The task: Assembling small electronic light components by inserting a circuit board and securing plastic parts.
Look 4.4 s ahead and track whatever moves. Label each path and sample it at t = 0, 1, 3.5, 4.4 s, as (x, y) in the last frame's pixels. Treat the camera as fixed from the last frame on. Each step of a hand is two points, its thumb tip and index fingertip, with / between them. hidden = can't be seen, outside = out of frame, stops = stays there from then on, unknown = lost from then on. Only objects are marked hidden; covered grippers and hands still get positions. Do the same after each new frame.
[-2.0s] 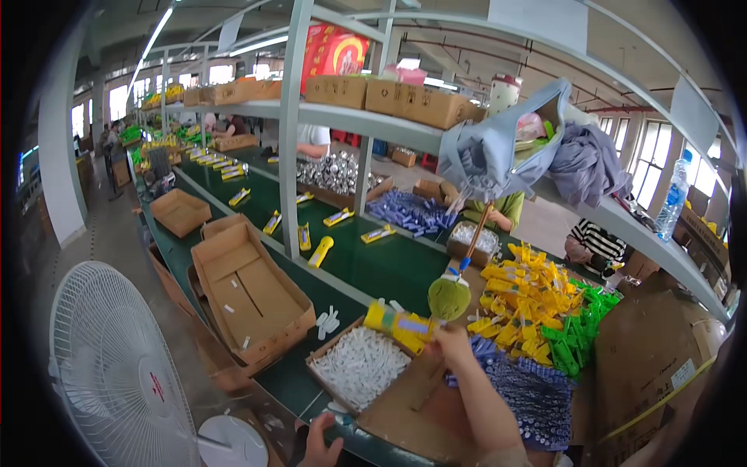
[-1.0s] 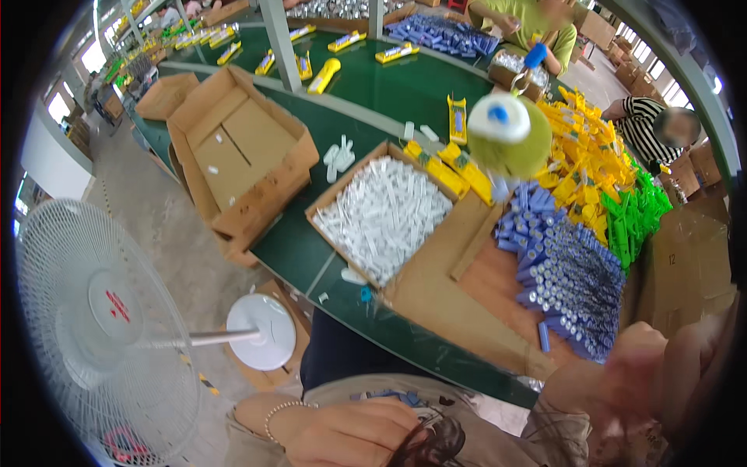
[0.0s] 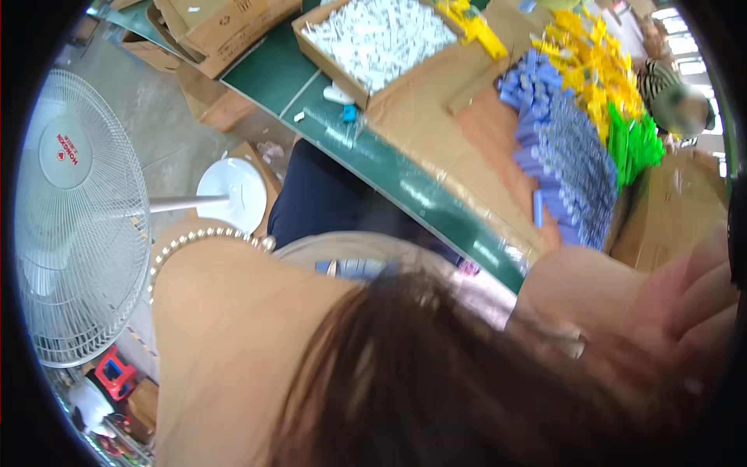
left hand: (310, 400)/(331, 392) (205, 359)/(227, 348) (178, 146)/(266, 69) (213, 294)/(221, 266)
right hand: (694, 289)/(709, 281) (639, 317)/(648, 316) (578, 287)/(598, 283) (518, 331)/(515, 317)

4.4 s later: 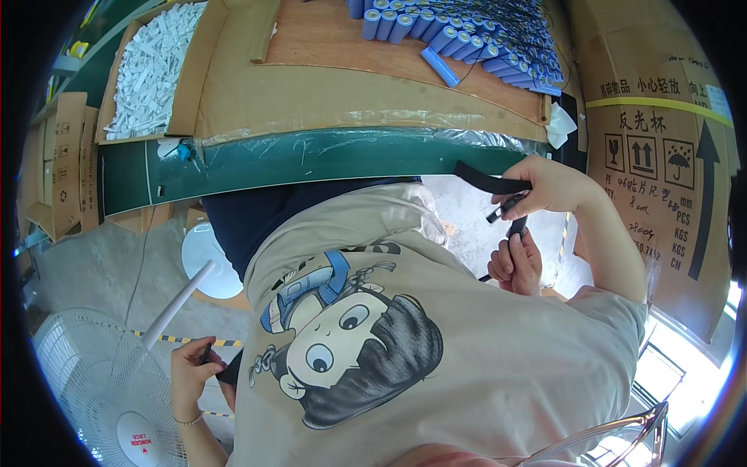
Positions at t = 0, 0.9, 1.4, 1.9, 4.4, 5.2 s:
left hand: (223, 368)/(216, 341) (155, 321)/(146, 295) (282, 247)/(273, 215) (279, 246)/(267, 220) unknown
right hand: (513, 220)/(501, 205) (406, 155)/(406, 139) (320, 233)/(309, 219) (319, 251)/(310, 228) unknown

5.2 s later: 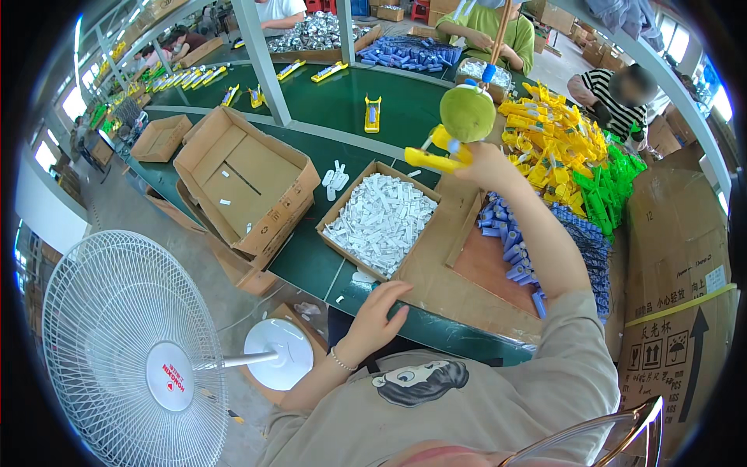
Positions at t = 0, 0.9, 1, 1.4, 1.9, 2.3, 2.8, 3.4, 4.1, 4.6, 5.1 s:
yellow light housing with circuit board: (433, 161) (411, 253) (361, 245) (348, 242) (380, 240) (425, 291) (442, 304) (432, 336) (427, 285) (435, 288) (415, 283)
yellow light housing with circuit board: (452, 145) (475, 191) (468, 197) (438, 225) stops
left hand: (407, 310)/(409, 286) (415, 297)/(399, 254) (399, 298)/(388, 256) (366, 299)/(392, 250) (380, 300)/(389, 260) (419, 337)/(437, 305) (432, 339)/(438, 296) (444, 327)/(439, 282) (432, 315)/(425, 279) (434, 314)/(432, 285) (426, 305)/(423, 278)
right hand: (460, 177)/(462, 143) (468, 202)/(466, 173) (466, 208)/(467, 173) (407, 297)/(401, 254) (476, 313)/(460, 280) (470, 297)/(461, 306) (457, 301)/(458, 272) (464, 313)/(442, 293) (448, 306)/(451, 301) (452, 301)/(452, 302) (453, 297)/(455, 291)

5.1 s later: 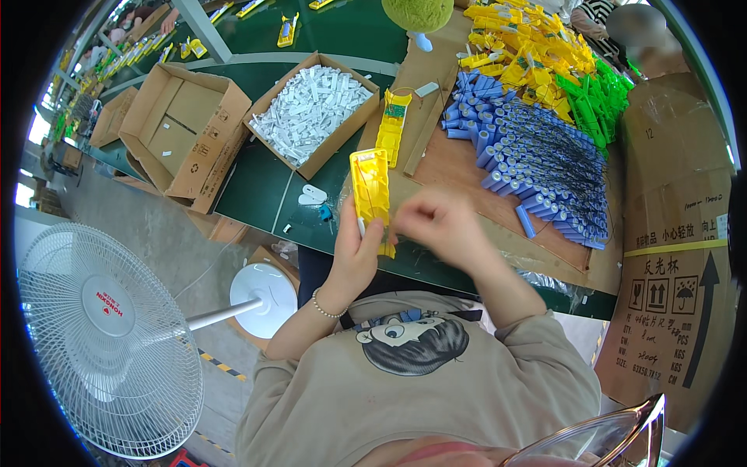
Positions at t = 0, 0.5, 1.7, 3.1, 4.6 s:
yellow light housing with circuit board: (372, 198) (367, 211) (377, 213) (297, 223) (369, 240)
blue cylindrical battery: hidden hidden (389, 207) (316, 217) (384, 224)
small white plastic piece: hidden hidden hidden (306, 114) (375, 193)
left hand: (379, 222)/(374, 191) (371, 224)/(373, 195) (384, 239)/(374, 199) (319, 234)/(303, 206) (381, 244)/(385, 226)
right hand: (411, 211)/(414, 203) (461, 134)/(463, 132) (388, 199)/(396, 178) (322, 124)/(313, 119) (390, 192)/(400, 190)

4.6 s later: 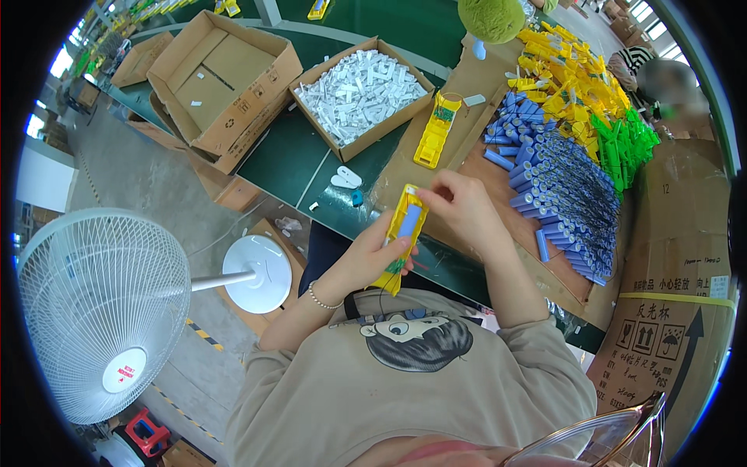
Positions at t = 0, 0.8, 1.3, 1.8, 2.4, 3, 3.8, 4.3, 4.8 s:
yellow light housing with circuit board: (402, 236) (421, 25) stops
yellow light housing with circuit board: (438, 130) (438, 130) (436, 132) (421, 186) (365, 168) (419, 226) (422, 261) (417, 274) (403, 281)
blue cylindrical battery: (409, 222) (421, 24) stops
left hand: (411, 242)/(415, 224) (399, 233)/(404, 210) (395, 228)/(401, 213) (418, 233)/(405, 170) (370, 210)/(372, 183) (408, 254)/(419, 237) (404, 248)/(394, 207) (412, 269)/(394, 251) (408, 276)/(413, 218)
right hand: (427, 192)/(436, 193) (452, 54)/(452, 58) (457, 128)/(437, 126) (409, 240)/(415, 169) (462, 245)/(464, 211) (458, 210)/(447, 231) (432, 235)/(426, 204) (440, 237)/(420, 206) (426, 240)/(403, 213)

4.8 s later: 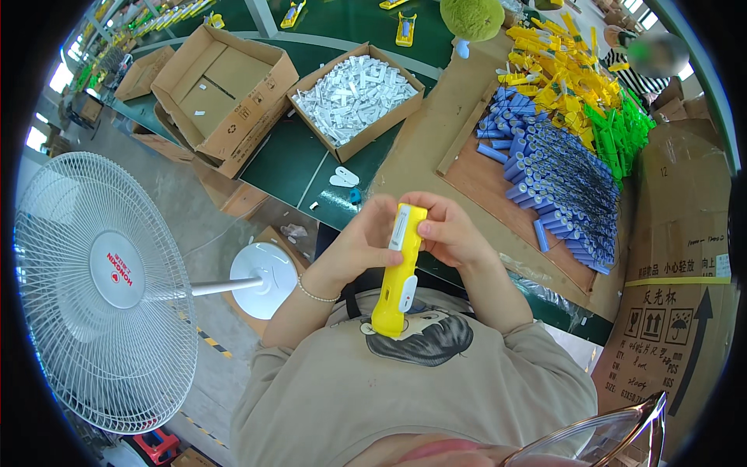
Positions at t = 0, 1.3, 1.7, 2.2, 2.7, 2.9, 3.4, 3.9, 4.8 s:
yellow light housing with circuit board: (398, 270) (393, 215) (392, 216) (402, 212) (398, 219) (397, 218) (334, 216) (306, 203) (367, 203)
blue cylindrical battery: (493, 153) hidden (477, 146) (414, 214) (398, 219) (395, 217) (325, 208) (297, 204) (366, 210)
small white plastic piece: hidden hidden hidden hidden hidden hidden (338, 100) (352, 173) hidden
left hand: (404, 266)/(407, 209) (398, 234)/(399, 203) (395, 237)/(397, 202) (406, 237)/(400, 203) (401, 242)/(398, 206) (397, 243)/(396, 206) (340, 224)/(338, 200) (335, 216)/(312, 187) (398, 228)/(378, 196)
right hand: (420, 230)/(398, 206) (467, 171)/(468, 167) (488, 153)/(488, 148) (413, 213)/(424, 195) (405, 212)/(408, 198) (406, 188)/(413, 166) (340, 108)/(342, 99) (365, 171)/(361, 164) (407, 227)/(407, 218)

